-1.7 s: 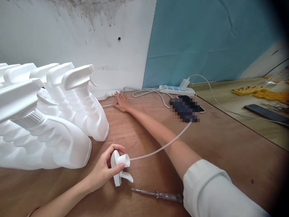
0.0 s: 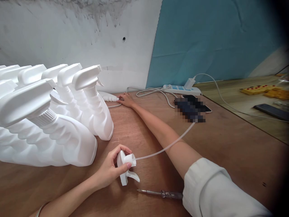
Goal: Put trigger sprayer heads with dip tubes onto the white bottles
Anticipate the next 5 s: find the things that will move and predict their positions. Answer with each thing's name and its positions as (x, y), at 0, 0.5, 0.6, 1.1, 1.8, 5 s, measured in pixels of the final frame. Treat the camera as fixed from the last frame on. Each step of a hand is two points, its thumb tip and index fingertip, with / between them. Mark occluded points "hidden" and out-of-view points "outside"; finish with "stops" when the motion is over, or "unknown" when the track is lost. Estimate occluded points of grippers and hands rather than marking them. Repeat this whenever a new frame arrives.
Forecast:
white trigger sprayer head with dip tube: (126, 166) (125, 166) (126, 167) (122, 162) (115, 169) (108, 168)
white plastic bottle: (105, 96) (110, 91) (123, 91) (157, 91) (200, 112) (154, 140)
left hand: (133, 163)/(130, 156) (131, 160)/(128, 155) (131, 160)/(128, 155) (127, 155)/(122, 151) (122, 159)/(117, 156) (118, 156)/(114, 154)
right hand: (118, 101)/(117, 98) (130, 98)/(130, 99) (140, 97)/(139, 100) (172, 99)/(171, 102) (168, 118)/(167, 115) (177, 127)/(171, 120)

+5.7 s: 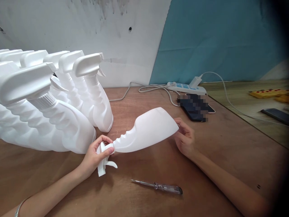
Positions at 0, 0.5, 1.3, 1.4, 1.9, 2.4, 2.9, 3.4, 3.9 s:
white plastic bottle: (147, 131) (147, 132) (148, 131) (148, 131) (145, 130) (144, 129) (147, 130) (148, 138) (146, 134)
right hand: (170, 129)/(170, 123) (171, 127)/(172, 125) (170, 127)/(174, 127) (173, 125)/(174, 128) (169, 130)/(167, 122) (172, 127)/(167, 123) (171, 131)/(170, 127) (169, 126)/(166, 125) (168, 124)/(168, 115)

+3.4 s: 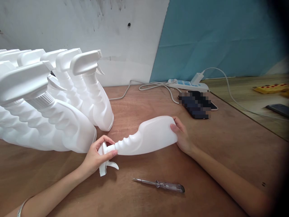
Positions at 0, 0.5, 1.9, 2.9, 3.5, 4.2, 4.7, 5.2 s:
white trigger sprayer head with dip tube: (106, 157) (104, 156) (109, 151) (209, 92) (164, 70) (114, 64) (121, 62) (222, 130)
white plastic bottle: (149, 136) (147, 132) (153, 129) (175, 147) (148, 123) (119, 108) (120, 106) (153, 137)
left hand: (117, 150)/(111, 146) (115, 144)/(109, 144) (109, 132)/(113, 131) unknown
right hand: (170, 124)/(168, 123) (169, 122)/(170, 113) (180, 119)/(173, 110) (171, 100)/(169, 100) (147, 81)/(151, 77) (107, 101)/(119, 89) (115, 83)/(121, 80) unknown

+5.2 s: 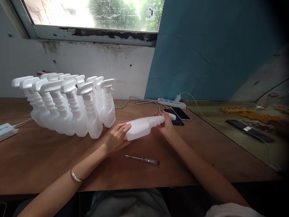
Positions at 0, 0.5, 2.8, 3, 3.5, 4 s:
white trigger sprayer head with dip tube: (171, 117) (169, 117) (149, 107) (146, 114) (138, 131) (137, 129)
white plastic bottle: (142, 127) (139, 125) (125, 101) stops
left hand: (131, 138)/(131, 126) (123, 131)/(127, 128) (128, 135)/(129, 134) (131, 143)/(137, 136) (135, 145)/(138, 134) (136, 145)/(138, 136)

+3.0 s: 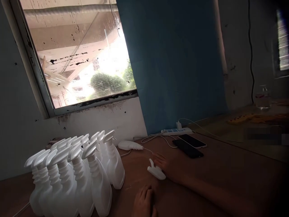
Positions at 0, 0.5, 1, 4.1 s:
white trigger sprayer head with dip tube: (153, 156) (153, 185) (151, 183) (144, 197)
left hand: (152, 212)/(155, 194) (157, 214)/(155, 191) (158, 214)/(156, 195) unknown

